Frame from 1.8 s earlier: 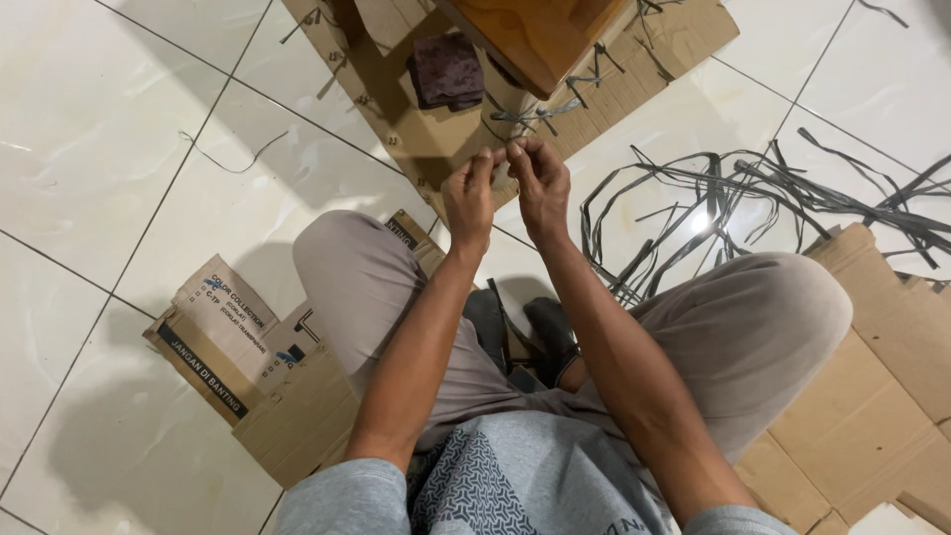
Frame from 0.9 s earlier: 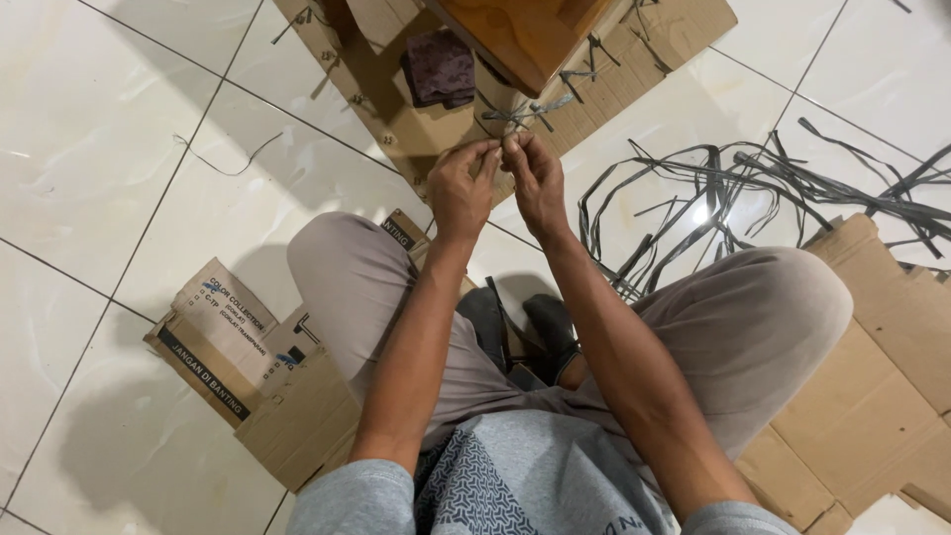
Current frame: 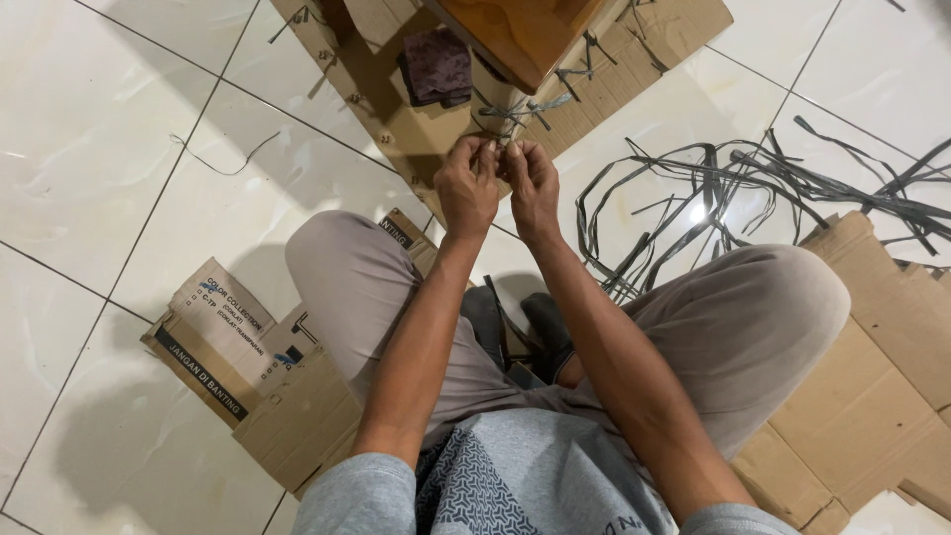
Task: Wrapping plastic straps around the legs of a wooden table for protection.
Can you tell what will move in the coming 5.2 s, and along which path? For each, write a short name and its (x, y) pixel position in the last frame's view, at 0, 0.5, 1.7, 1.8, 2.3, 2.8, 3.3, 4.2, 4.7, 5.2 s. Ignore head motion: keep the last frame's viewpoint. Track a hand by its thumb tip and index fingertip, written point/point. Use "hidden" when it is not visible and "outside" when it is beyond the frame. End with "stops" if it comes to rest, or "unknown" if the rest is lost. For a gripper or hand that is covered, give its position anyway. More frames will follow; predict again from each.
short dark plastic strap: hidden hidden hidden hidden (638, 257) (663, 209) (562, 211) (556, 188) (518, 155) (510, 175)
left hand: (492, 143)/(491, 147) (490, 142)/(486, 143) (544, 199)/(535, 200) (554, 211)/(546, 211) (574, 242)/(569, 237) (583, 229)/(578, 229) (554, 201)/(555, 199) (470, 124)/(480, 133) (466, 136)/(469, 131) (464, 168)/(453, 177)
right hand: (511, 145)/(504, 151) (511, 153)/(503, 158) (557, 269)/(559, 259) (567, 274)/(569, 266) (631, 274)/(632, 272) (650, 217)/(648, 211) (567, 230)/(570, 227) (517, 126)/(520, 134) (510, 137)/(515, 141) (518, 157)/(523, 170)

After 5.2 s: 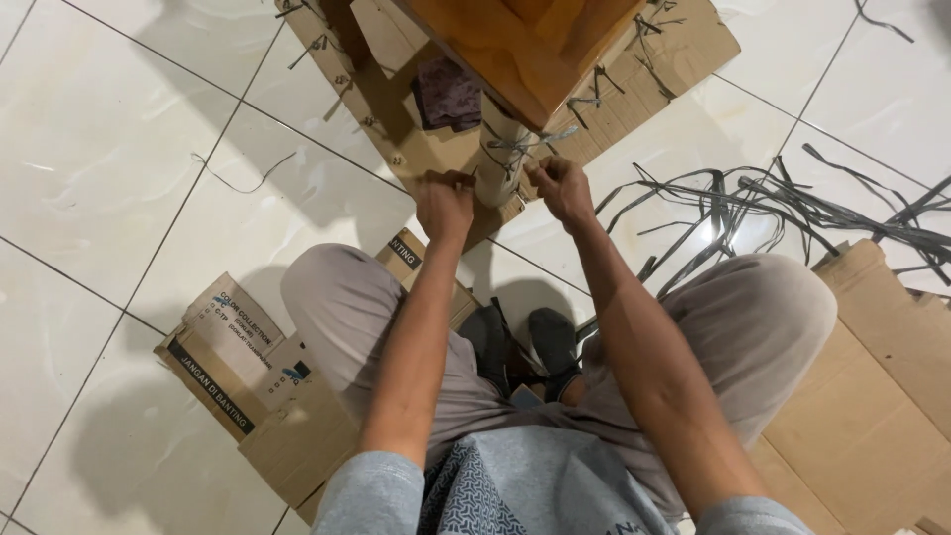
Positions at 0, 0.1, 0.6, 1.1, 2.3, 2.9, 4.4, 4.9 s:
short dark plastic strap: (519, 184) (520, 192) (508, 225) (509, 212) (509, 211) (508, 206) (499, 205) (506, 200)
left hand: (473, 177)/(462, 186) (478, 186)/(468, 198) (506, 207)/(495, 209) (510, 202)/(501, 207) (507, 221)/(504, 213) (505, 218)/(505, 210) (489, 198)/(491, 203) (507, 199)/(502, 199)
right hand: (527, 167)/(531, 179) (529, 178)/(532, 189) (517, 213)/(521, 218) (508, 227)/(510, 227) (505, 204)/(510, 208) stops

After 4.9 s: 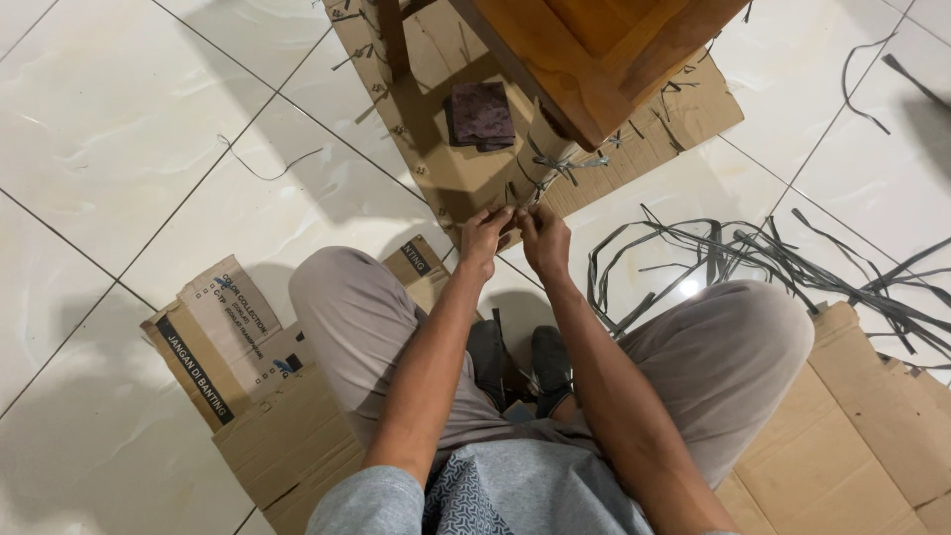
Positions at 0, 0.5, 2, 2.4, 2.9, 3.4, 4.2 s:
left hand: (516, 209)/(510, 209) (516, 220)/(518, 212) (494, 205)/(490, 204) (499, 207)/(503, 207) (506, 218)/(510, 214) (498, 193)/(501, 206) (513, 202)/(504, 208)
right hand: (520, 215)/(521, 217) (519, 218)/(517, 215) (540, 212)/(546, 215) (531, 217)/(533, 217) (518, 217)/(514, 206) (516, 209)/(518, 208) (518, 205)/(526, 205)

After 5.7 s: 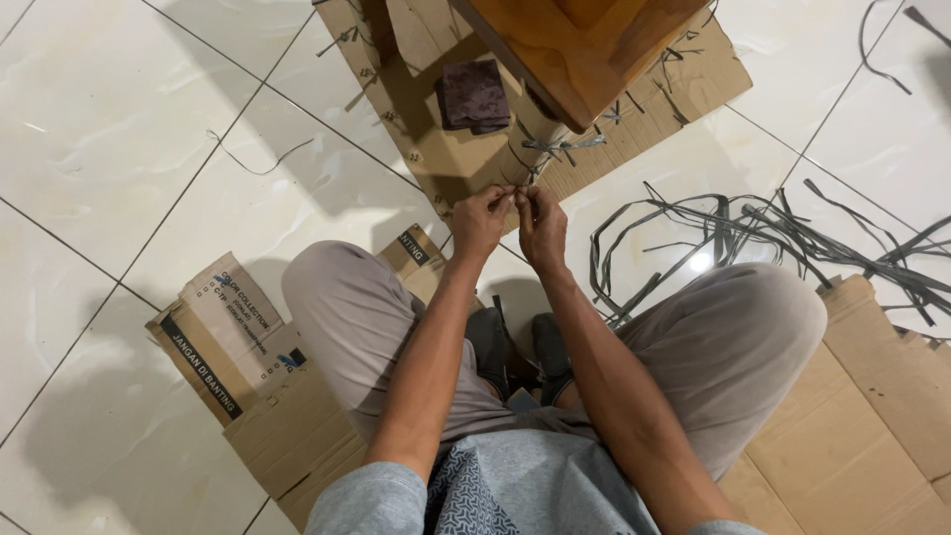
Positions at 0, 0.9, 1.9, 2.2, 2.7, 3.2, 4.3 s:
short dark plastic strap: (516, 192) (519, 201) (516, 207) (516, 204) (510, 220) (507, 191) hidden
left hand: (512, 198)/(511, 196) (507, 193)/(506, 191) (513, 200)/(505, 199) (512, 196)/(507, 194) (510, 201)/(505, 200) (509, 195)/(499, 198) (659, 241)/(660, 231)
right hand: (518, 197)/(516, 200) (522, 213)/(523, 221) (514, 219)/(517, 224) (511, 221)/(515, 226) (506, 239)/(513, 245) (523, 248)/(526, 253) (784, 223)/(781, 220)

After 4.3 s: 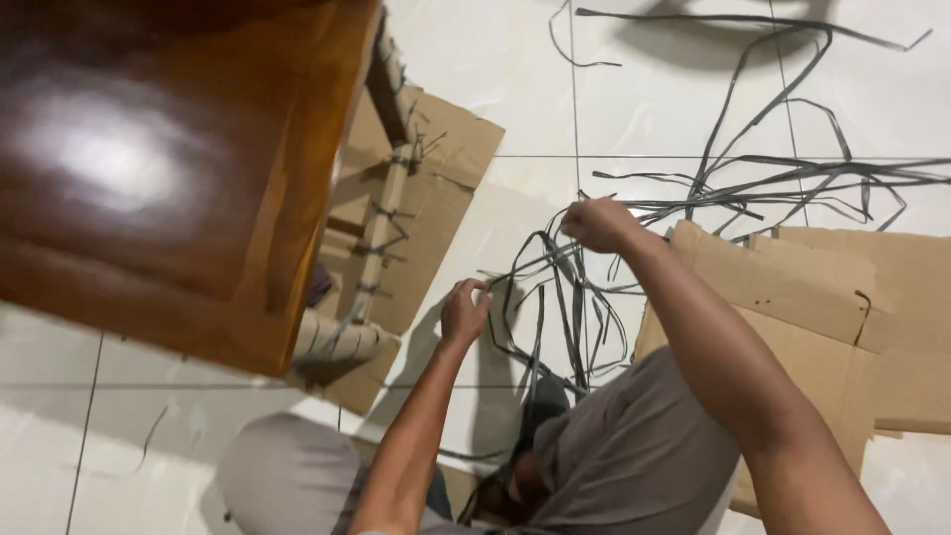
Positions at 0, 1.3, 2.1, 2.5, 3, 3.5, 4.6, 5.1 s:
thin curved dark plastic strap: (562, 53) (572, 78) (421, 264) (392, 349) (389, 397) (392, 347) (359, 375) (363, 370)
left hand: (487, 299)/(484, 289) (522, 263)/(498, 214) (431, 310)/(437, 311) (394, 356)/(393, 354) (369, 366)/(364, 361) (280, 364)/(294, 348) (302, 346)/(320, 336) (300, 347)/(320, 336)
right hand: (566, 234)/(566, 230) (571, 116)/(577, 95) (437, 309)/(434, 310) (392, 387)/(396, 384) (395, 414)/(402, 408) (387, 354)/(390, 349) (355, 359)/(358, 349) (356, 353)/(360, 352)

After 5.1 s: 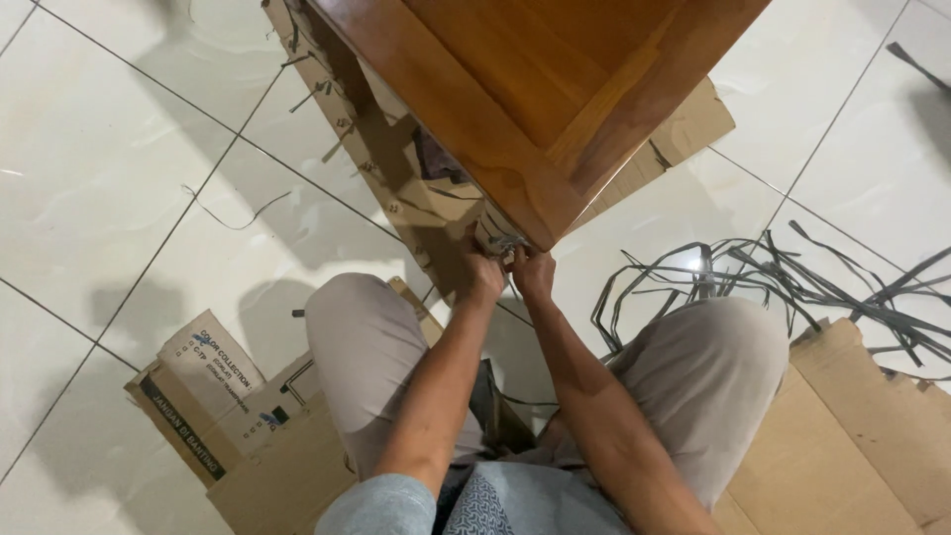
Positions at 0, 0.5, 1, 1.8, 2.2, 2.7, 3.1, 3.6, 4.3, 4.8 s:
thin curved dark plastic strap: (510, 266) (505, 264) (511, 260) (495, 265) stops
left hand: (470, 217)/(486, 217) (477, 203)/(484, 211) (467, 221)/(461, 222) (491, 253)/(488, 257) (495, 262)/(492, 262) (491, 266)/(492, 265) (493, 264)/(492, 255) (489, 258)/(485, 259) (493, 251)/(491, 253) (494, 263)/(496, 252)
right hand: (516, 248)/(514, 250) (514, 246)/(510, 245) (519, 242)/(517, 241) (495, 279)/(494, 279) (491, 289)/(488, 287) (492, 259)/(493, 269) (500, 259)/(500, 263) (497, 265)/(494, 261) stops

